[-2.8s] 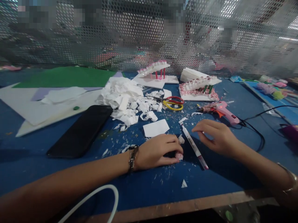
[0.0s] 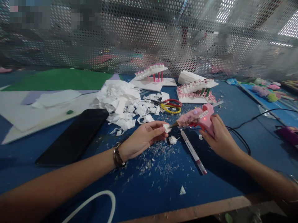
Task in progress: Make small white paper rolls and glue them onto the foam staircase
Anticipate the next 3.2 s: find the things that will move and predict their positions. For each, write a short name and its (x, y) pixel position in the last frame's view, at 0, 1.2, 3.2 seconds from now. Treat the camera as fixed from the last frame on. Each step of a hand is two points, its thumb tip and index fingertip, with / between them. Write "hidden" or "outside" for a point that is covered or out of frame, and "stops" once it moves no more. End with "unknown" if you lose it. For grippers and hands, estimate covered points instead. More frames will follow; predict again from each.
pink hot glue gun: (200, 116) (204, 116) (236, 115)
left hand: (165, 129)/(167, 126) (167, 130)/(167, 129) (184, 95)/(183, 92)
right hand: (201, 130)/(205, 125) (200, 130)/(211, 123) (202, 92)/(201, 80)

